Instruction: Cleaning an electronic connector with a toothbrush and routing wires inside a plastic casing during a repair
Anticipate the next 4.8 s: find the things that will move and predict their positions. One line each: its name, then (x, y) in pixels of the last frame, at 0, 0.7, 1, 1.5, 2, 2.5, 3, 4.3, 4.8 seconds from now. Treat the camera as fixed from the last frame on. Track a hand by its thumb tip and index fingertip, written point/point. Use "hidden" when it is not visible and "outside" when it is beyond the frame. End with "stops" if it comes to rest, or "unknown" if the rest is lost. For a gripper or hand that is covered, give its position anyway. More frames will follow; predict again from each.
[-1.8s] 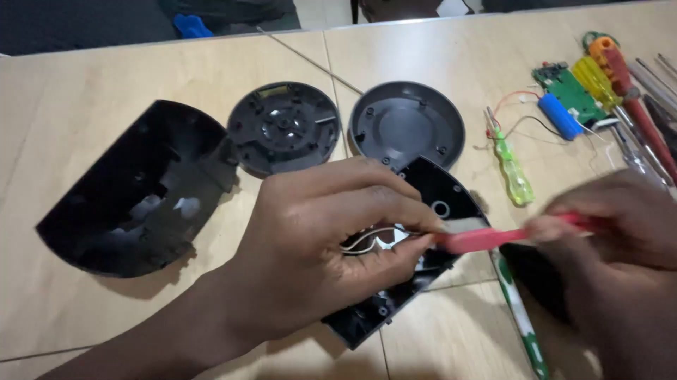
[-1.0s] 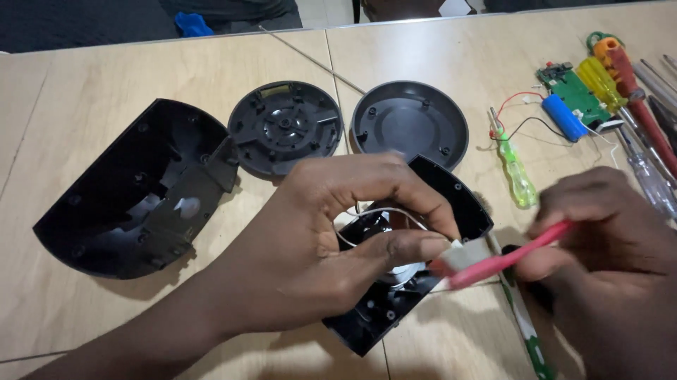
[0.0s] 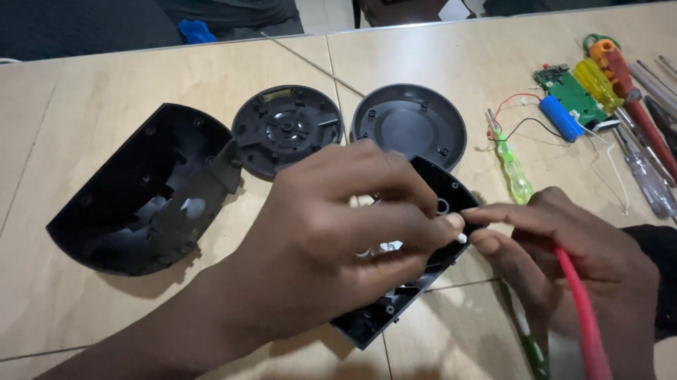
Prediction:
red toothbrush: (583, 311) (515, 316) (507, 324) (508, 315) (478, 234) (495, 246) (502, 204) (527, 186) (463, 231)
black casing half with speaker: (407, 259) (399, 252) (398, 250) (390, 244) (388, 248) (388, 246) (362, 252) (360, 271) (355, 273)
speaker wires with white connector: (460, 237) (412, 231) (386, 221) (369, 211) (368, 205) (372, 207) (356, 200) (401, 225) (403, 210)
left hand: (458, 238)/(444, 243) (424, 243)/(429, 226) (411, 236)/(407, 235) (403, 228)/(398, 231) (404, 212)/(416, 212) (432, 209)/(430, 224) (401, 172)/(402, 143) (427, 176)/(458, 210) (421, 170)/(460, 200)
right hand: (477, 233)/(466, 212) (430, 237)/(431, 223) (415, 250)/(422, 235) (422, 246)/(448, 218) (484, 217)/(513, 235) (499, 232)/(512, 239) (513, 186)/(532, 194) (561, 158)/(567, 166) (471, 199)/(516, 202)

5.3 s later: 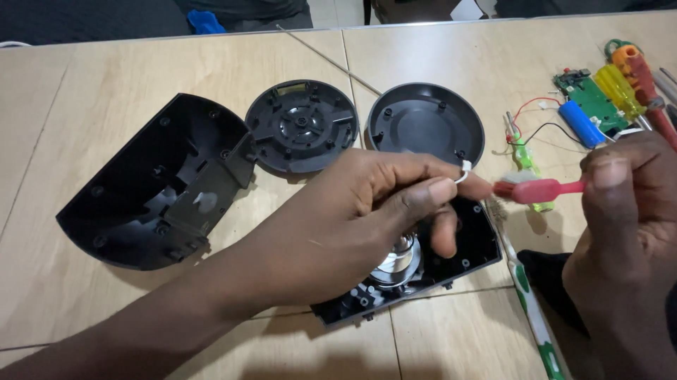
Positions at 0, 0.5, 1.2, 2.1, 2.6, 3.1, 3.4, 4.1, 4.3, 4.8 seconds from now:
red toothbrush: (580, 187) (537, 199) (548, 198) (624, 246) (624, 249) (537, 224) (500, 211) (542, 200) (545, 197) (545, 214)
black casing half with speaker: (410, 259) (427, 262) (429, 262) (431, 267) (440, 266) (431, 262) (435, 266) (426, 261) (421, 262) (411, 262)
speaker wires with white connector: (459, 179) (390, 221) hidden (449, 216) (465, 206) (460, 202) (417, 200) (458, 197) (389, 182) (382, 201)
left hand: (455, 182)/(495, 192) (453, 204)/(487, 181) (456, 208)/(476, 229) (478, 251)/(469, 217) (448, 213)/(474, 210) (456, 206)/(460, 227) (448, 206)/(466, 217) (448, 196)/(462, 213) (446, 173)/(459, 191) (404, 146)/(424, 162)
right hand: (613, 159)/(591, 186) (566, 173)/(573, 190) (572, 176)/(598, 182) (492, 222)/(490, 215) (497, 215)/(495, 207) (492, 239)/(512, 188) (517, 197)/(530, 209) (550, 191)/(554, 191) (556, 184)/(550, 189) (559, 203)/(593, 190)

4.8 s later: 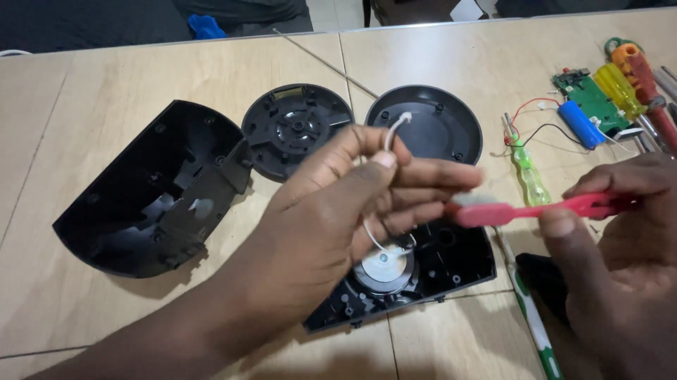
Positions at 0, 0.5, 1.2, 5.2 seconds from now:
red toothbrush: (540, 212) (476, 227) (561, 197) (612, 137)
black casing half with speaker: (400, 262) (407, 272) (402, 268) (377, 264)
speaker wires with white connector: (370, 201) (389, 211) (364, 206) (366, 298)
left hand: (391, 145)/(412, 161) (415, 174)/(409, 188) (398, 150)/(391, 174) (353, 337)/(378, 332)
right hand: (553, 201)/(587, 188) (464, 228)/(516, 209) (570, 194)/(612, 180) (611, 190)/(606, 173)

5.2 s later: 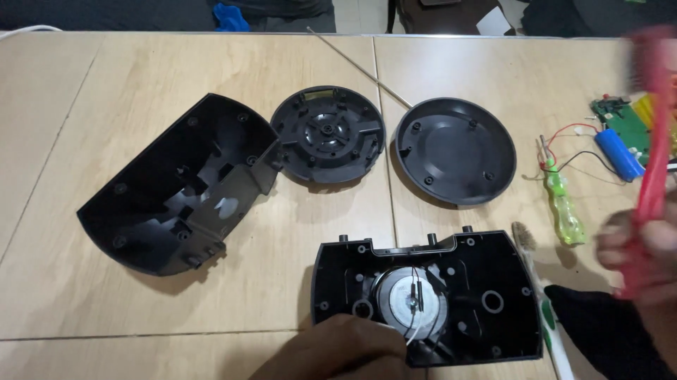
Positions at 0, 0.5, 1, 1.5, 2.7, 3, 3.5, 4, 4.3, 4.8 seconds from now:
red toothbrush: (654, 174) (489, 228) (447, 226) stops
black casing half with speaker: (425, 299) (446, 316) (444, 333) (431, 347) (390, 336) (372, 336) (371, 330) (384, 324) (381, 318) (370, 300)
speaker wires with white connector: (413, 334) (408, 347) (399, 322) (409, 284) (486, 252) (502, 248) (520, 280) (450, 343) (462, 343) (471, 318)
left hand: (400, 376)/(423, 371) (422, 372)/(442, 314) (408, 335)/(385, 332) (439, 375)/(427, 289) (393, 321)/(383, 295) (380, 312)/(383, 299) (391, 308)/(390, 286) (398, 296)/(403, 280) (395, 290)/(397, 276) (388, 288)/(395, 270)
right hand: (650, 230)/(644, 211) (524, 255)/(512, 231) (453, 298)/(434, 287) (439, 296)/(417, 270) (461, 279)/(468, 276) (464, 285)/(474, 276) (466, 289)/(460, 288) (436, 303)/(465, 299) (439, 288)/(425, 271) (439, 289)/(429, 274)

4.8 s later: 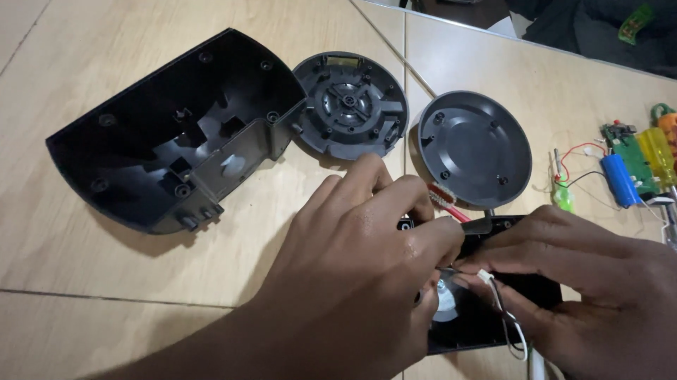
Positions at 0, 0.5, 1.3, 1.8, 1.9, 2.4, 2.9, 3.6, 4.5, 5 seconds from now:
speaker wires with white connector: (510, 319) (503, 332) (485, 316) (489, 317) (489, 317) (488, 320) (491, 320) (497, 321) (483, 324) (490, 320)
left hand: (421, 277)/(434, 258) (438, 286)/(422, 266) (430, 272)/(436, 264) (433, 266)/(440, 257) (433, 267)/(443, 257) (429, 275)/(452, 271) (431, 281)/(438, 281) (423, 268)/(449, 264) (422, 290)/(434, 267) (439, 277)/(431, 265)
right hand: (469, 284)/(458, 267) (472, 276)/(471, 274) (465, 271)/(457, 261) (472, 268)/(463, 259) (473, 271)/(465, 259) (481, 271)/(464, 261) (475, 275)/(466, 256) (474, 268)/(476, 260) (463, 279)/(468, 276) (475, 273)/(475, 290)

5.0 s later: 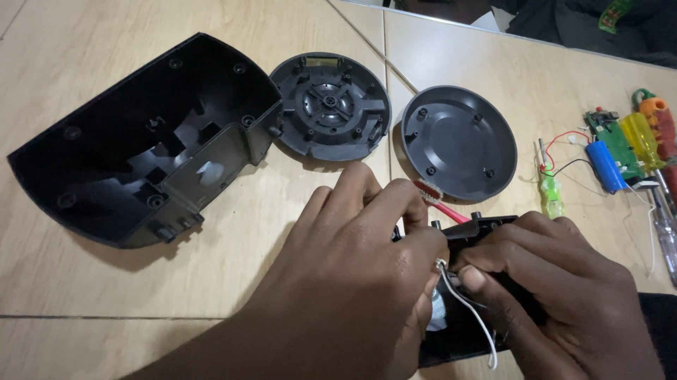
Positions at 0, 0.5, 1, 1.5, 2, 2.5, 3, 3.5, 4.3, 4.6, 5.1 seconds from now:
black casing half with speaker: (446, 298) (448, 295) (453, 297) (453, 301) (451, 304) (453, 305) (452, 304) (455, 301) (488, 293) (473, 294) (463, 301)
speaker wires with white connector: (477, 317) (483, 314) (485, 317) (497, 315) (495, 321) (499, 321) (499, 315) (485, 327) (456, 257) (489, 357) (478, 313)
left hand: (423, 275)/(415, 263) (414, 293)/(415, 263) (433, 282)/(422, 263) (436, 308)/(437, 263) (446, 304)/(455, 257) (450, 308)/(454, 260) (447, 309)/(452, 254) (428, 302)/(442, 261) (482, 321)/(467, 315) (475, 317)/(417, 318) (482, 263)/(449, 264)
right hand: (460, 269)/(463, 286) (451, 265)/(450, 274) (457, 264)/(457, 285) (460, 262)/(460, 284) (462, 258)/(468, 289) (464, 260)/(464, 289) (464, 261)/(464, 292) (469, 274)/(457, 289) (471, 254)/(460, 261) (468, 254)/(457, 259) (470, 262)/(462, 268)

